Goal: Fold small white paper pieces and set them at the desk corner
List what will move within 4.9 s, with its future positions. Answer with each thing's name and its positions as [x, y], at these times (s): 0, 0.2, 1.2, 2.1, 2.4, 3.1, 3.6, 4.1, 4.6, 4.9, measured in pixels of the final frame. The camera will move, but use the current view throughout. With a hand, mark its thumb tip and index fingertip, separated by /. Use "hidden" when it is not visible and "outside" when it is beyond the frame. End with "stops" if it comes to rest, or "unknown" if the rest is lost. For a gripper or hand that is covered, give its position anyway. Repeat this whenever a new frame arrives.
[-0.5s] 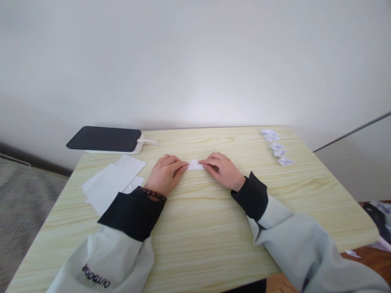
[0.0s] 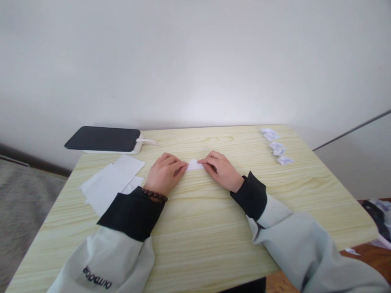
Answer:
right hand: [204, 165]/[198, 163] [205, 165]/[198, 163] [207, 170]/[203, 169] [197, 166]/[193, 162] [196, 167]/[192, 165] [202, 164]/[197, 165] [208, 158]/[204, 159] [199, 166]/[197, 167] [197, 169]/[195, 169] [200, 164]/[195, 163]

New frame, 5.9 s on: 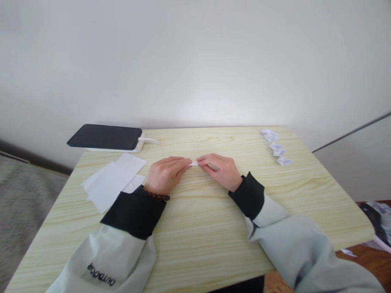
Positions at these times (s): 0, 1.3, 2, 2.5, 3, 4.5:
right hand: [202, 166]/[198, 168] [201, 168]/[200, 168] [203, 166]/[200, 167] [202, 165]/[197, 165] [202, 165]/[198, 166] [201, 164]/[198, 160]

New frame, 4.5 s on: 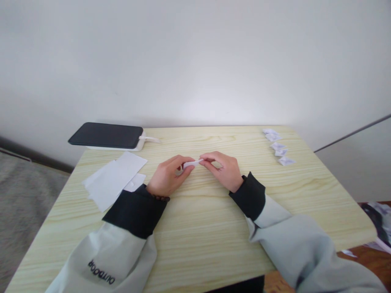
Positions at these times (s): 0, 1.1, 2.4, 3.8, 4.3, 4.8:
small folded white paper: [193, 164] [193, 170] [192, 173] [196, 163] stops
left hand: [192, 166]/[194, 163] [193, 168]/[192, 171] [195, 171]/[194, 173] [190, 163]/[189, 162] [192, 168]/[193, 166] [191, 168]/[195, 168]
right hand: [201, 164]/[199, 159] [202, 172]/[201, 170] [201, 175]/[199, 178] [201, 167]/[201, 168] [202, 167]/[200, 168] [201, 169]/[198, 171]

